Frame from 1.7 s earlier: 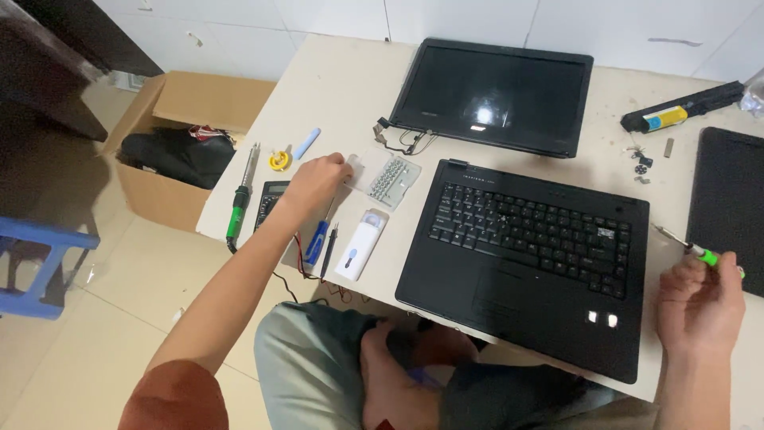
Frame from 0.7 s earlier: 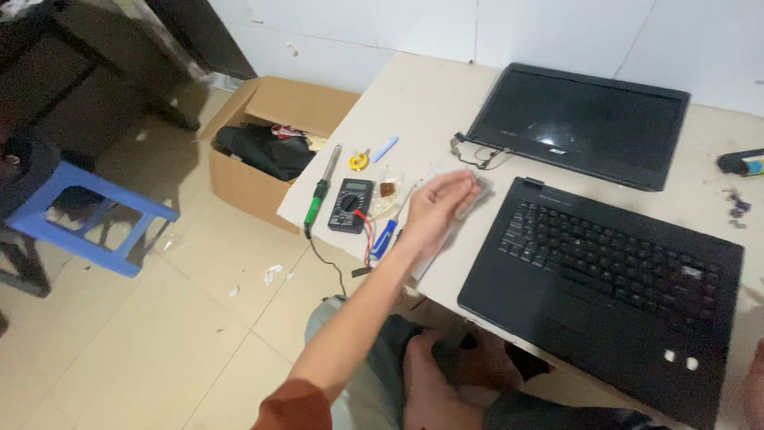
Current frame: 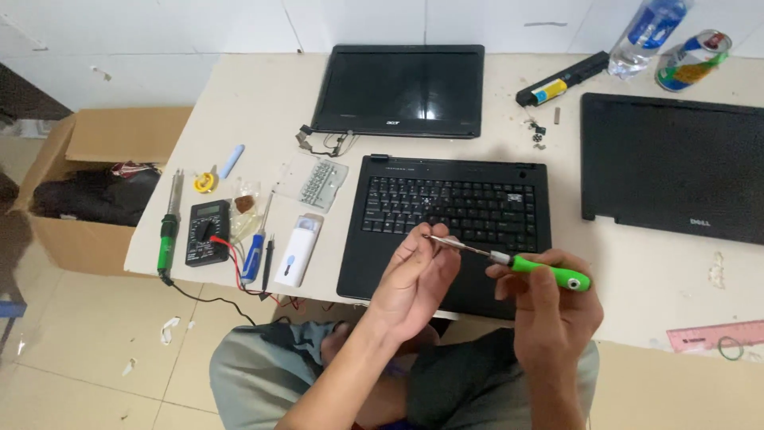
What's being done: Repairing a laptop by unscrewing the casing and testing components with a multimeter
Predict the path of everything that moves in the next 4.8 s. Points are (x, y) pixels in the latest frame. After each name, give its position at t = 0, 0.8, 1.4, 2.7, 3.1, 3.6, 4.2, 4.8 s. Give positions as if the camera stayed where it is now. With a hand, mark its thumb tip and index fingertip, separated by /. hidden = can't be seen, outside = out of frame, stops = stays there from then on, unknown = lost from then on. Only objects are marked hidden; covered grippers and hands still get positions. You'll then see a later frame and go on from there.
green-handled screwdriver: (518, 263) (525, 257) (580, 181) (539, 125) (533, 126) (535, 127) (530, 118) (523, 129)
tiny screw: (426, 235) (449, 231) hidden hidden hidden hidden hidden hidden
left hand: (426, 242)/(429, 234) (448, 234)/(452, 225) (509, 182)/(510, 172) (493, 165)/(516, 159) (498, 154)/(515, 137) (544, 123)/(543, 108) (528, 136)/(530, 114) (537, 139)/(532, 133)
right hand: (542, 267)/(535, 263) (541, 266)/(545, 261) (601, 182)/(598, 176) (524, 132)/(534, 129) (515, 130)/(539, 129) (570, 107)/(550, 82) (526, 114)/(531, 117) (534, 127)/(526, 124)

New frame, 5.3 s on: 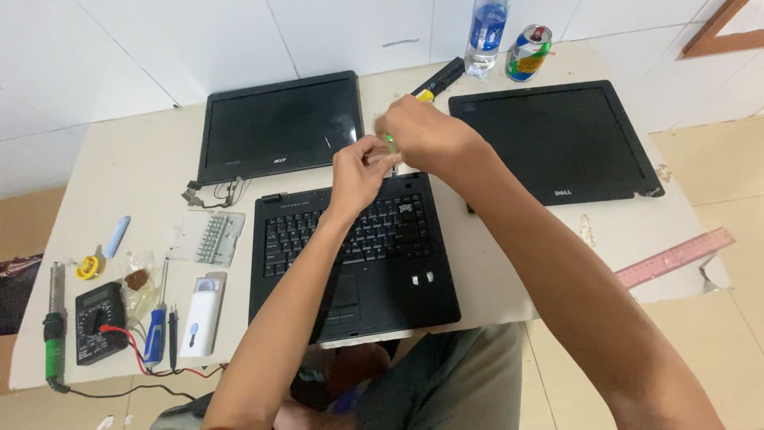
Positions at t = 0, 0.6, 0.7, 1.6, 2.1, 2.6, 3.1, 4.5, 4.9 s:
green-handled screwdriver: (390, 143) (394, 148) (391, 149) (391, 165) (387, 143) (464, 185) (479, 227) (472, 233) (472, 232)
left hand: (402, 155)/(397, 147) (403, 159)/(399, 145) (403, 162)/(396, 142) (389, 154)/(387, 151) (394, 158)/(392, 156) (171, 231)/(190, 214) (147, 261)/(168, 258) (140, 264)/(151, 266) (146, 260)/(145, 259)
right hand: (389, 145)/(394, 144) (389, 136)/(400, 138) (389, 130)/(399, 130) (387, 140)/(393, 139) (380, 141)/(384, 127) (482, 180)/(483, 188) (497, 227)/(492, 229) (492, 229)/(488, 228) (490, 231)/(486, 231)

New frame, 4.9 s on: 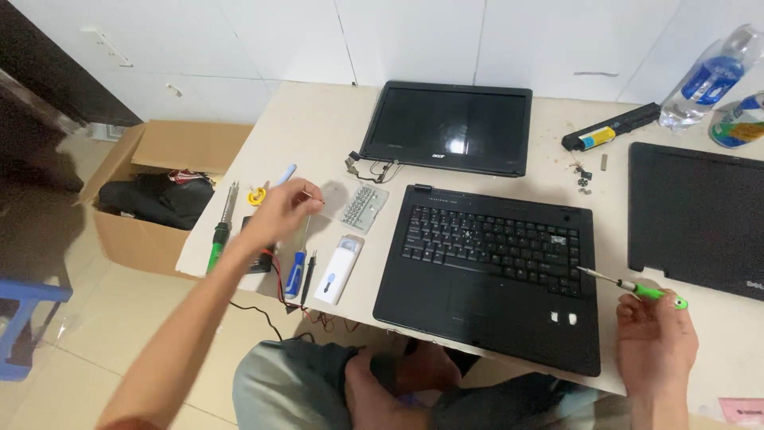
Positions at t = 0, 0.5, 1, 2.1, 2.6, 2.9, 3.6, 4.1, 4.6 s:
green-handled screwdriver: (636, 288) (534, 307) (529, 302) (526, 311) (550, 264) (562, 181) (534, 171) (526, 169) (525, 166)
tiny screw: hidden (421, 284) (437, 288) (445, 294) hidden hidden hidden hidden hidden
left hand: (320, 205)/(319, 205) (420, 284)/(417, 284) (436, 285)/(431, 285) (445, 294)/(446, 295) (479, 267)/(483, 265) (478, 214)/(514, 199) (479, 207)/(505, 201) (479, 207)/(505, 201) (485, 202)/(508, 192)
right hand: (663, 294)/(656, 293) (586, 321)/(587, 304) (577, 312)/(579, 300) (564, 321)/(581, 318) (581, 267)/(589, 257) (572, 173)/(578, 165) (531, 167)/(537, 156) (521, 165)/(526, 158) (516, 164)/(527, 159)

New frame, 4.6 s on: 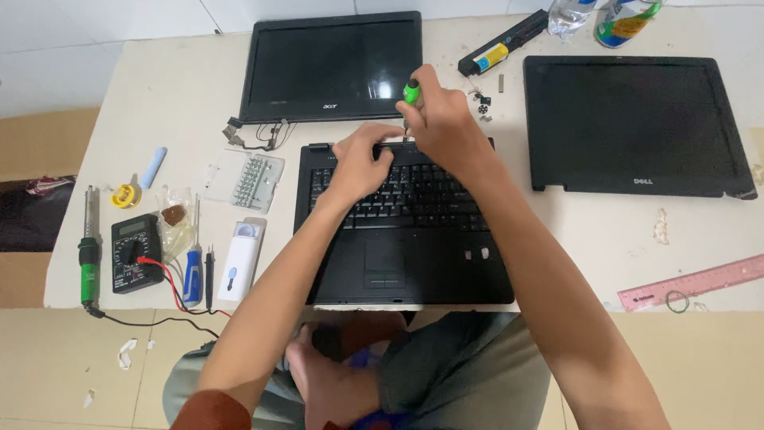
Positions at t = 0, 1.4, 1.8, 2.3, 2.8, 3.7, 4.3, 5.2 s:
green-handled screwdriver: (409, 103) (406, 112) (405, 110) (403, 108) (407, 123) (409, 125) (411, 116) (414, 102)
left hand: (384, 151)/(406, 135) (416, 109)/(413, 108) (416, 116)/(404, 123) (412, 115)/(402, 103) (411, 119)/(411, 120) (408, 116)/(412, 106) (407, 120)/(402, 130) (406, 139)/(413, 118)
right hand: (401, 102)/(410, 95) (386, 89)/(422, 85) (401, 90)/(423, 93) (419, 100)/(412, 93) (407, 89)/(414, 94) (417, 87)/(417, 91) (408, 86)/(422, 97) (397, 115)/(415, 95)

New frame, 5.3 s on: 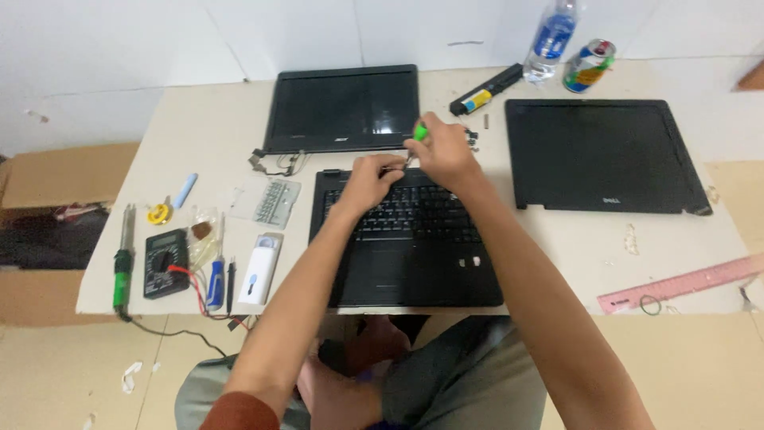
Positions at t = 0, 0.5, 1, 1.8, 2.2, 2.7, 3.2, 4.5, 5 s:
green-handled screwdriver: (417, 141) (409, 244) (563, 239) (545, 248) stops
left hand: (402, 173)/(409, 161) (347, 258)/(357, 251) (219, 197)/(227, 189) (224, 208)/(231, 209) (218, 211)/(229, 203) (214, 211)/(228, 208) (218, 196)/(221, 191) (250, 209)/(253, 207) (244, 202)/(243, 199)
right hand: (405, 142)/(420, 133) (411, 234)/(408, 241) (582, 265)/(584, 264) (555, 249)/(548, 250) stops

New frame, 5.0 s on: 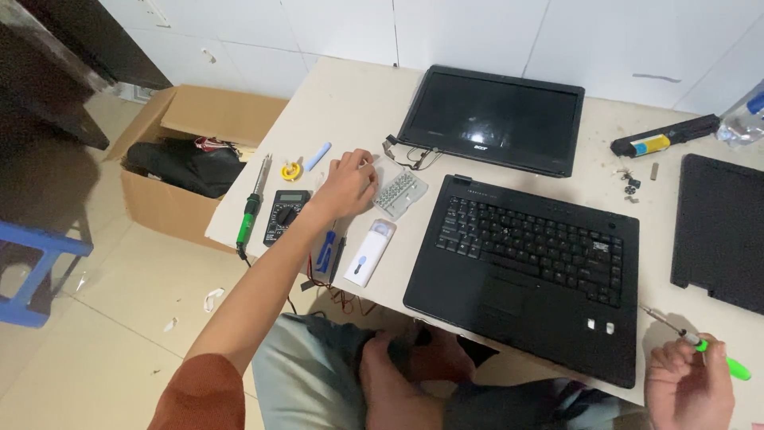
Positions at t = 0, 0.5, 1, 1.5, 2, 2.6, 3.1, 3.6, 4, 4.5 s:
green-handled screwdriver: (698, 343) (697, 343) (555, 353) (539, 363) (540, 372) (513, 411) (512, 407) (491, 401) (483, 388) (470, 395)
tiny screw: hidden hidden (437, 317) (441, 337) (438, 338) (431, 332) (431, 332) (423, 320) hidden hidden
left hand: (374, 183)/(372, 180) (374, 191)/(377, 190) (431, 308)/(437, 316) (440, 326)/(438, 343) (435, 330)/(438, 343) (425, 323)/(434, 341) (425, 329)/(435, 335) (424, 316)/(424, 330) (428, 303)/(430, 319) (415, 305)/(419, 322)
right hand: (719, 346)/(700, 342) (718, 347)/(702, 341) (580, 356)/(561, 346) (561, 365)/(544, 354) (558, 370)/(549, 365) outside/(508, 399) outside/(521, 408) (494, 423)/(490, 411) (486, 414)/(477, 406) (469, 408)/(464, 403)

